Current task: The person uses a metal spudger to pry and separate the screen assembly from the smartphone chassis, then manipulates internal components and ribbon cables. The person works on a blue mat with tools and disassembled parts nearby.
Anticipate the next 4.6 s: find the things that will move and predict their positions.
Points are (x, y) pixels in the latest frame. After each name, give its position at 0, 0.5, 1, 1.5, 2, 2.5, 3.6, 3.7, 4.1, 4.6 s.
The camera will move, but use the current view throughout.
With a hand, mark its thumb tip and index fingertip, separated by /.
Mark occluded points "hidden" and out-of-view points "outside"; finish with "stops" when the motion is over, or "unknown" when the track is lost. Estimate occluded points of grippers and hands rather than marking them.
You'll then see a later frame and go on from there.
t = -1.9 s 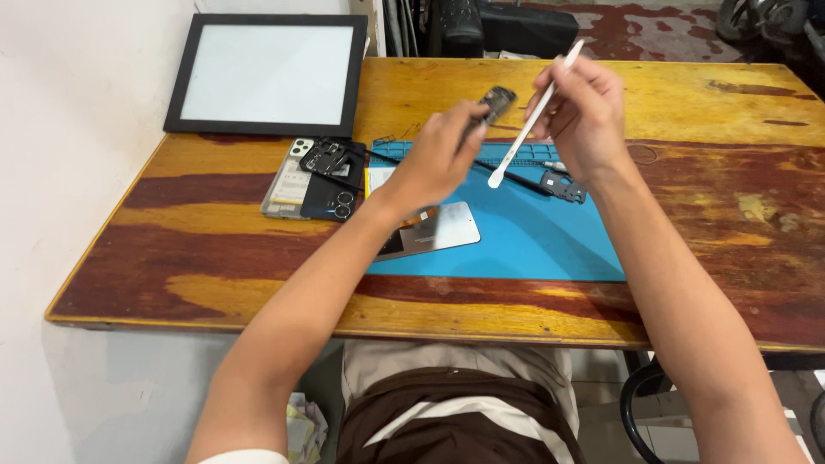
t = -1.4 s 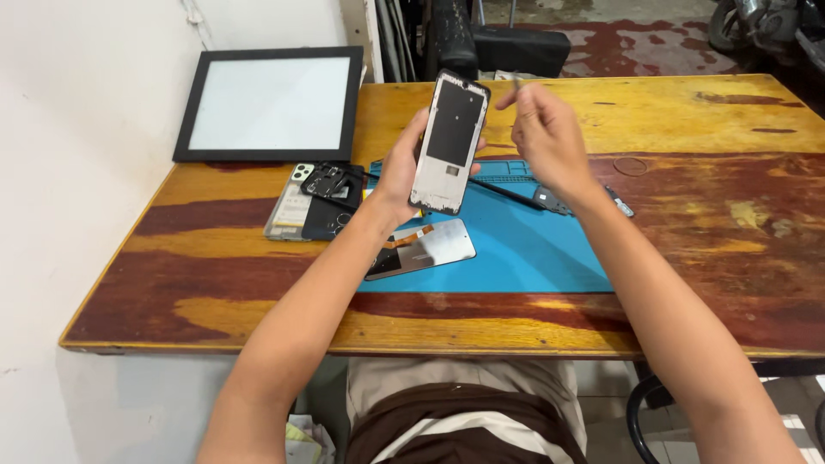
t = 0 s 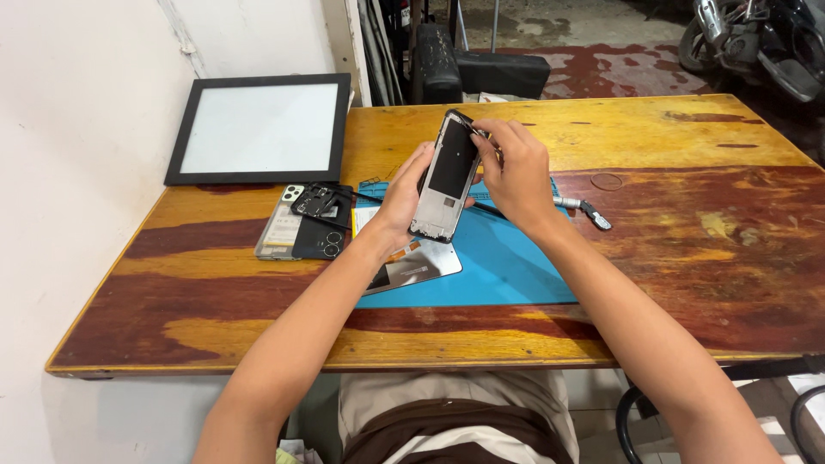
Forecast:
metal spudger: (487, 139) (489, 139) (493, 142) (497, 154) (483, 147) (482, 146) (494, 155) stops
left hand: (429, 145)/(457, 146) (427, 144)/(461, 150) (433, 146)/(455, 152) (446, 161)/(455, 178) (450, 160)/(461, 174) (448, 157)/(460, 171) (446, 153)/(461, 167) stops
right hand: (476, 138)/(476, 126) (477, 138)/(477, 125) (480, 137)/(479, 126) (484, 152)/(481, 143) (480, 149)/(473, 160) (478, 147)/(471, 162) (487, 140)/(478, 156) stops

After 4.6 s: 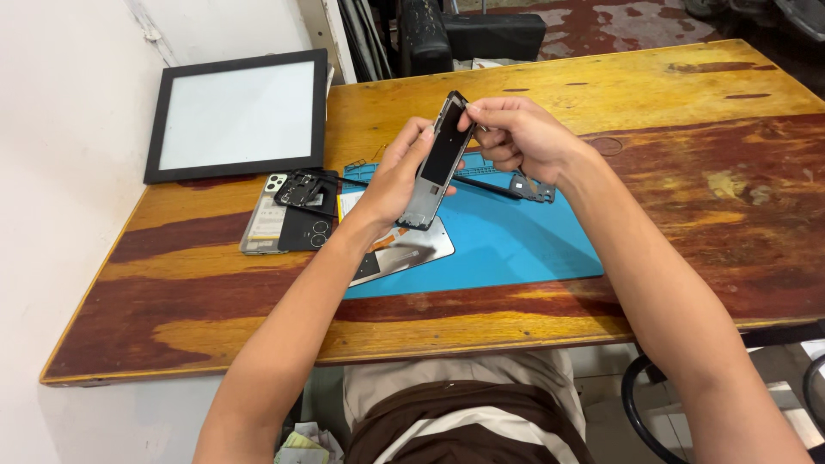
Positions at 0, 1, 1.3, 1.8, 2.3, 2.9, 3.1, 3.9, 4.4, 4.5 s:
smartphone chassis: (437, 160) (437, 163) (438, 159) (433, 149) (435, 142) (415, 141) (405, 137) (387, 130) (390, 136) (390, 137)
metal spudger: (482, 126) (477, 118) (471, 107) hidden hidden hidden hidden (407, 202) stops
left hand: (429, 126)/(448, 139) (436, 137)/(448, 150) (437, 135)/(449, 146) (435, 133)/(443, 142) (432, 128)/(441, 140) (406, 118)/(421, 127) (393, 109)/(409, 116) (368, 98)/(389, 103) (370, 99)/(393, 110) (371, 101)/(394, 109)
right hand: (473, 107)/(468, 128) (474, 109)/(471, 133) (473, 107)/(468, 129) (463, 109)/(466, 114) (454, 119)/(459, 120) (427, 160)/(426, 155) (424, 179)/(410, 165) (412, 210)/(391, 197) (406, 201)/(388, 189) (405, 201)/(385, 189)

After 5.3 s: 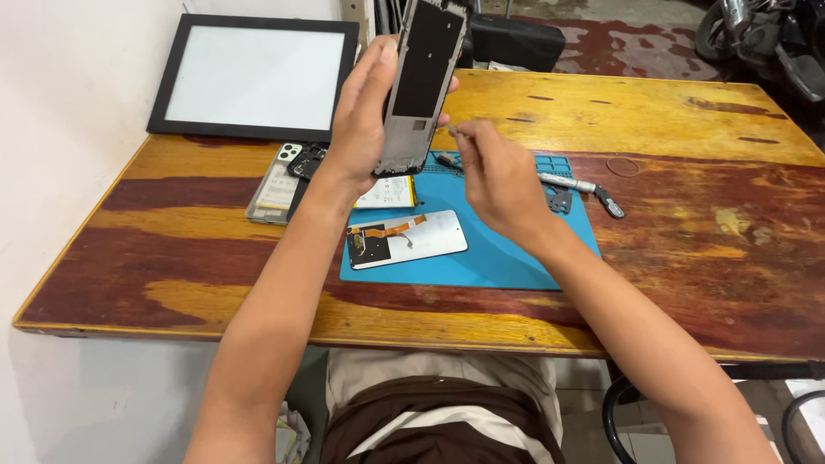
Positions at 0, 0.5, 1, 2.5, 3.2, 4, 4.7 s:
smartphone chassis: (420, 85) (426, 113) (443, 126) (444, 121) (424, 89) (441, 135) (437, 164)
metal spudger: (458, 133) (492, 126) (510, 116) hidden hidden hidden (473, 145)
left hand: (388, 53)/(428, 55) (410, 69)/(438, 82) (435, 86)/(455, 103) (440, 90)/(449, 100) (392, 53)/(418, 52) (446, 101)/(452, 114) (454, 128)/(450, 150)
right hand: (456, 138)/(459, 131) (479, 121)/(479, 109) (497, 108)/(490, 88) (475, 143)/(460, 116) (443, 177)/(452, 180) (493, 118)/(486, 104) (485, 153)/(473, 144)

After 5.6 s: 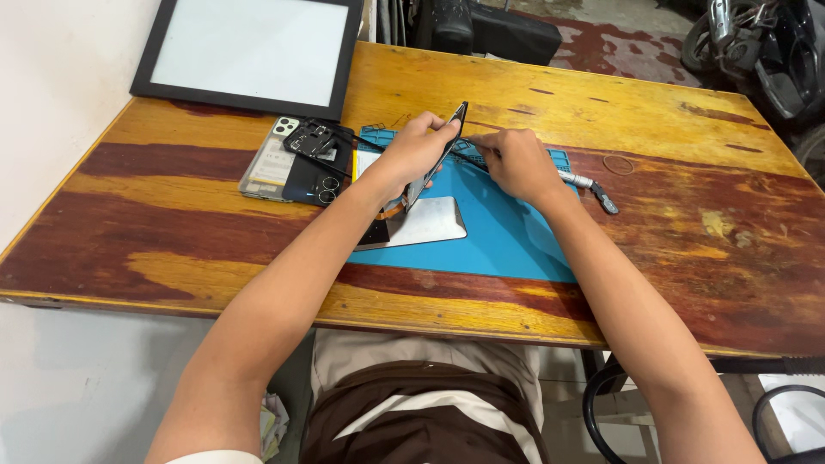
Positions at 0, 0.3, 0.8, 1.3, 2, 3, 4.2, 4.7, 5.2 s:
smartphone chassis: (438, 156) (437, 156) (436, 155) (442, 125) (466, 127) (452, 118) stops
metal spudger: (473, 140) (472, 141) (471, 140) (469, 122) hidden (488, 103) (489, 117) (487, 115) (477, 120)
left hand: (458, 121)/(451, 139) (458, 122)/(451, 141) (455, 121)/(450, 141) (456, 105)/(450, 118) (480, 123)/(476, 121) (456, 102)/(456, 111) (447, 98)/(449, 113) stops
right hand: (484, 148)/(470, 139) (485, 148)/(471, 138) (481, 148)/(466, 139) (482, 135)/(469, 119) (459, 173)/(459, 170) (497, 119)/(502, 102) (494, 133)/(490, 108) (495, 134)/(490, 105) (488, 149)/(482, 114)

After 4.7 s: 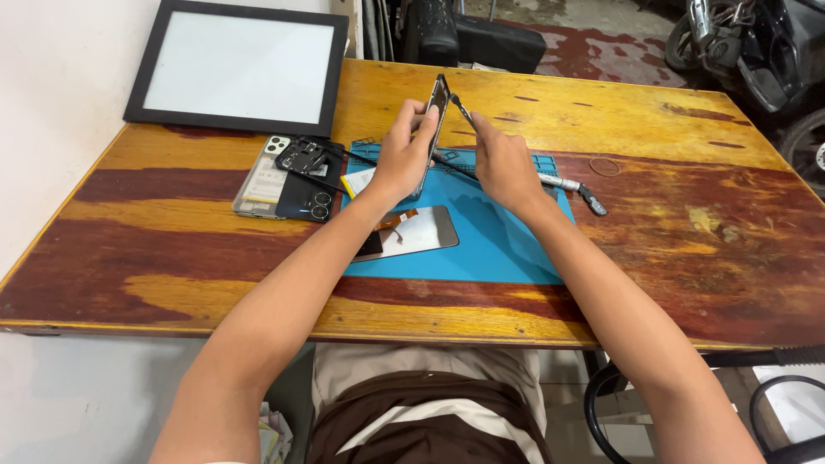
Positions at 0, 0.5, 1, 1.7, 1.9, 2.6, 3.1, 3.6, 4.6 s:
smartphone chassis: (432, 131) (432, 130) (434, 130) (434, 131) (441, 129) (436, 127) (438, 126) (432, 125) (417, 117)
metal spudger: (470, 121) (461, 126) (467, 122) (468, 123) (462, 125) (470, 122) (471, 122) (459, 131) (441, 135)
left hand: (435, 111)/(436, 121) (435, 110)/(434, 122) (435, 112)/(435, 122) (435, 111)/(436, 120) (443, 115)/(444, 119) (439, 111)/(440, 119) (440, 115)/(441, 121) (435, 114)/(436, 120) (410, 104)/(412, 104)
right hand: (479, 139)/(473, 111) (474, 154)/(466, 120) (478, 146)/(472, 121) (481, 150)/(476, 116) (476, 155)/(469, 120) (479, 140)/(476, 118) (477, 137)/(475, 117) (471, 149)/(460, 139) (449, 155)/(438, 122)

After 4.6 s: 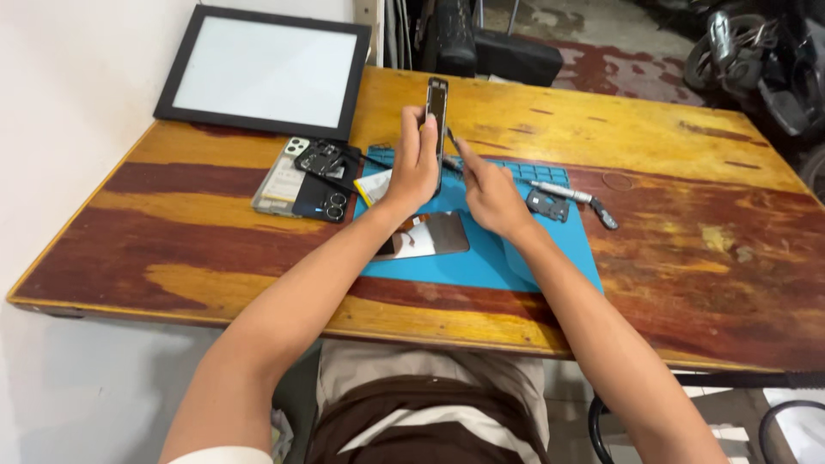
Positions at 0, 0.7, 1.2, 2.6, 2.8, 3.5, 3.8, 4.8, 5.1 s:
metal spudger: (459, 150) (461, 151) (460, 151) (458, 160) (458, 161) (462, 151) (475, 141) (450, 179) (447, 188)
left hand: (431, 119)/(433, 119) (436, 122)/(439, 109) (433, 123)/(436, 110) (428, 121)/(429, 110) (428, 121)/(430, 109) (439, 128)/(443, 115) (449, 135)/(451, 120) (423, 124)/(426, 111) (419, 121)/(422, 112)
right hand: (466, 169)/(456, 137) (471, 172)/(464, 142) (469, 173)/(462, 144) (465, 176)/(457, 152) (464, 176)/(457, 152) (468, 167)/(463, 145) (479, 160)/(475, 132) (470, 198)/(450, 177) (470, 205)/(449, 184)

